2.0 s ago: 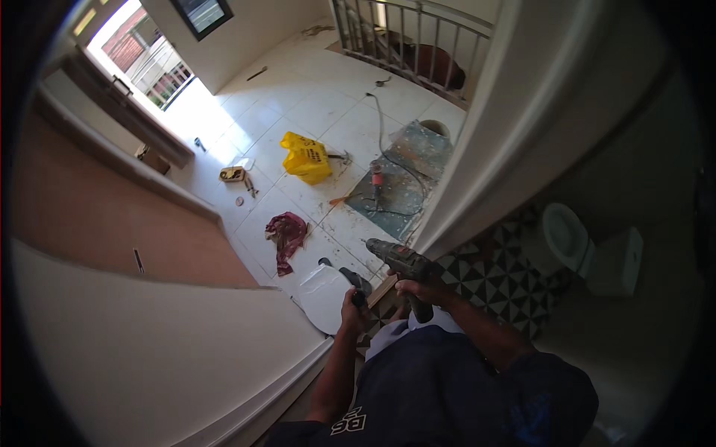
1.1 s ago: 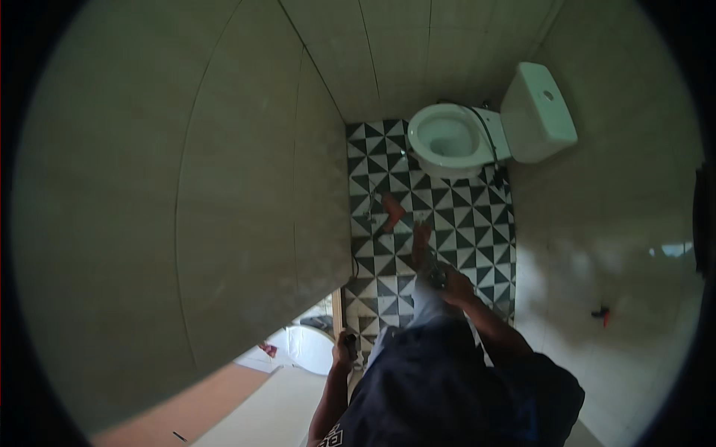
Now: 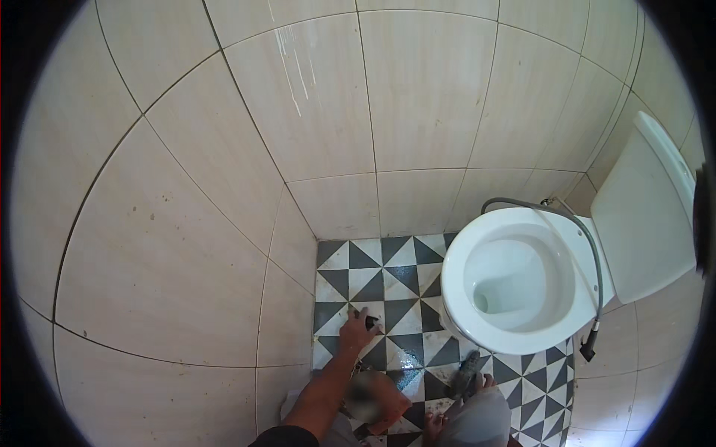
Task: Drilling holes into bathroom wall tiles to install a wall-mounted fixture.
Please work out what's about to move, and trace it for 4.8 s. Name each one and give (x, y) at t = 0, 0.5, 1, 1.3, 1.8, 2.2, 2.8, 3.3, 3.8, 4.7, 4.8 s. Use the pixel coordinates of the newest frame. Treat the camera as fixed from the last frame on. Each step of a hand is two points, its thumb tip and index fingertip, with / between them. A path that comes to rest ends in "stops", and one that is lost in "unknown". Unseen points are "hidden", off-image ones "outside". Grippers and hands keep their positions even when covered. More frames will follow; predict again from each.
orange corded drill: (386, 399) (381, 393) (360, 360) hidden (582, 161) (405, 42) (372, 40) (372, 28) (392, 33) (360, 24) (350, 28)
small black sprayer holder: (369, 322) (357, 306) stops
left hand: (379, 326)/(363, 314) (382, 361)/(358, 364) (352, 308)/(323, 304) (384, 166)/(364, 175) (471, 88)/(471, 106) (401, 44)/(410, 50) (386, 31)/(411, 46) (386, 21)/(410, 39) (380, 3)/(429, 28) (362, 3)/(413, 23) (360, 10)/(408, 25)
right hand: (471, 386)/(481, 368) (485, 378)/(488, 360) (461, 391)/(462, 378) (387, 404)/(437, 309) (449, 266)/(509, 185) (391, 152)/(449, 91) (364, 156)/(436, 84) (358, 121)/(432, 58) (353, 81)/(427, 16) (361, 105)/(406, 11) (359, 112)/(400, 16)

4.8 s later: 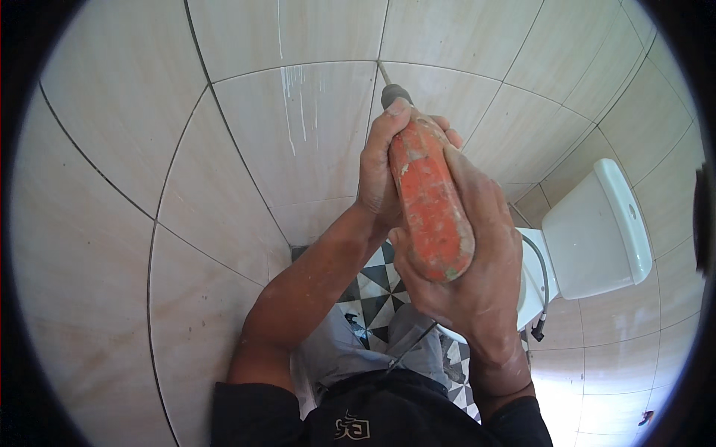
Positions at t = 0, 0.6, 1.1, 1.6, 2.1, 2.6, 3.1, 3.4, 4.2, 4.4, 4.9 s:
orange corded drill: (428, 196) (432, 196) (434, 194) (425, 192) (430, 189) (433, 184) (427, 186) (424, 187) (424, 194) (410, 187) (424, 196)
left hand: (399, 101)/(439, 126) (402, 105)/(433, 130) (397, 98)/(432, 123) (389, 102)/(431, 135) (378, 97)/(446, 127) (377, 94)/(442, 122) (384, 96)/(439, 130) (372, 94)/(444, 128) (391, 104)/(428, 137) (380, 102)/(424, 133) (389, 101)/(438, 137)
right hand: (409, 239)/(453, 154) (414, 239)/(450, 162) (415, 232)/(453, 154) (409, 235)/(444, 154) (417, 232)/(448, 151) (424, 230)/(451, 150) (416, 231)/(445, 150) (416, 234)/(445, 152) (411, 235)/(443, 158) (403, 230)/(432, 155) (407, 236)/(446, 158)

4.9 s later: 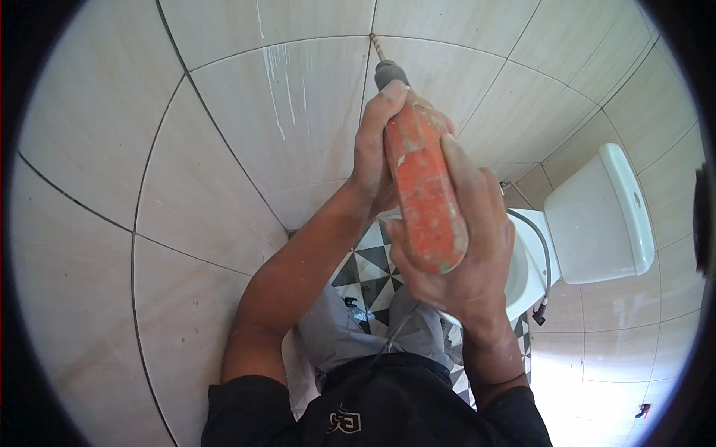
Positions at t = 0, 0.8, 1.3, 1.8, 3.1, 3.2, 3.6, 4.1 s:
orange corded drill: (423, 184) (422, 184) (416, 179) (419, 173) (417, 165) (418, 164) (416, 160) (410, 158)
left hand: (382, 80)/(438, 119) (404, 86)/(429, 115) (400, 83)/(421, 111) (404, 79)/(424, 107) (398, 73)/(421, 101) (398, 72)/(423, 99) (399, 70)/(428, 99) (394, 72)/(419, 94)
right hand: (405, 229)/(448, 143) (385, 226)/(447, 146) (381, 220)/(436, 144) (387, 214)/(441, 142) (392, 204)/(438, 134) stops

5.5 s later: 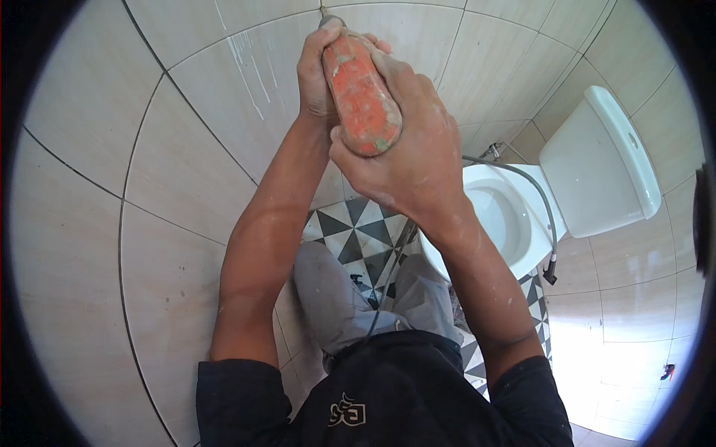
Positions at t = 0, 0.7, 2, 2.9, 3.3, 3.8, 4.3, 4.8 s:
orange corded drill: (360, 94) (364, 94) (361, 247) (344, 286) stops
left hand: (330, 24)/(358, 43) (339, 27)/(378, 48) (349, 214)/(344, 223) (335, 287)/(318, 295) (335, 286)/(320, 285) (340, 265)/(335, 268) (309, 34)/(302, 33) (313, 15)/(304, 15)
right hand: (348, 136)/(381, 63) (352, 141)/(386, 60) (418, 320)/(417, 307) (381, 293)/(381, 287) (381, 297)/(382, 290) (385, 295)/(384, 291) (388, 301)/(388, 292) (384, 292)/(386, 283)

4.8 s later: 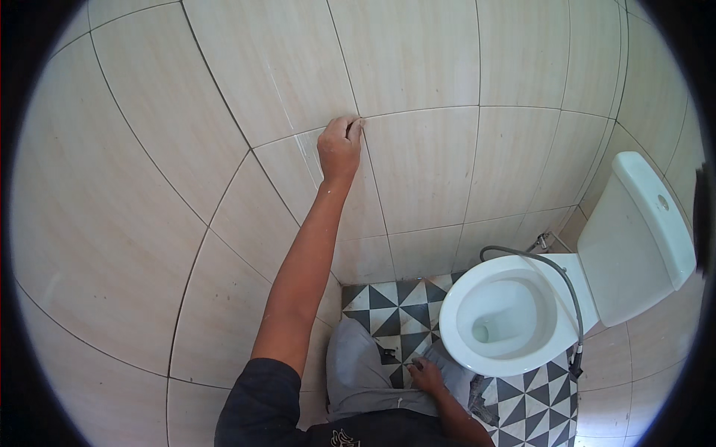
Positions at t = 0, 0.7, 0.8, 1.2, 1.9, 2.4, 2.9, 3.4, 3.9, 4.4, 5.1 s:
small black sprayer holder: (388, 354) (388, 354) (388, 354) (388, 354) (388, 354) (388, 354) (388, 354) (388, 354) (391, 352) (381, 297) (364, 331)
left hand: (361, 120)/(354, 119) (360, 120)/(351, 123) (360, 119)/(350, 123) (357, 120)/(350, 124) (358, 117)/(350, 120) (359, 119)/(341, 130) (389, 259)/(380, 262) (367, 353)/(365, 352) (390, 356)/(378, 356) (366, 299)/(381, 297) (342, 314)/(374, 303)
right hand: (408, 366)/(413, 360) (409, 365)/(414, 359) (409, 366)/(413, 360) (410, 363)/(414, 357) (407, 365)/(413, 359) (409, 367)/(414, 360) (431, 379)/(435, 372) (477, 406)/(477, 402) (475, 403)/(476, 397) (416, 387)/(418, 372) (367, 340)/(370, 306)

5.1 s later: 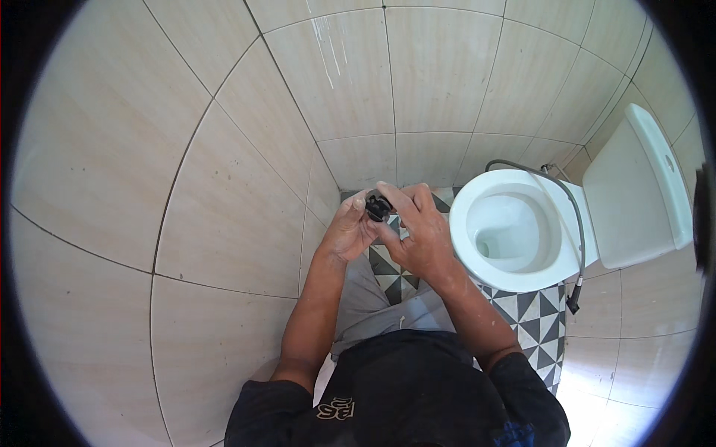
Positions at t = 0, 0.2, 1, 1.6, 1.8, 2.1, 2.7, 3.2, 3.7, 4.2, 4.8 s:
orange corded drill: hidden hidden hidden hidden hidden hidden (354, 283) (359, 213) (438, 141) (427, 121) (416, 115)
small black sprayer holder: (378, 206) (380, 204) (397, 84) (392, 79) (401, 85) (391, 210) hidden hidden hidden hidden hidden
left hand: (350, 197)/(382, 191) (353, 184)/(387, 186) (342, 251)/(339, 249) (341, 251)/(338, 250) (342, 250)/(338, 248) (333, 248)/(331, 250) (368, 276)/(351, 283) (364, 208)/(361, 207) (419, 94)/(435, 98) (392, 70)/(429, 83) (379, 65)/(427, 79)
right hand: (376, 226)/(382, 185) (379, 220)/(383, 182) (394, 101)/(406, 78) (391, 94)/(402, 72) (394, 102)/(407, 82) (384, 220)/(397, 211) (406, 273)/(412, 271) (395, 267)/(416, 244) (404, 182)/(450, 148) (393, 153)/(447, 108) (374, 149)/(436, 97)

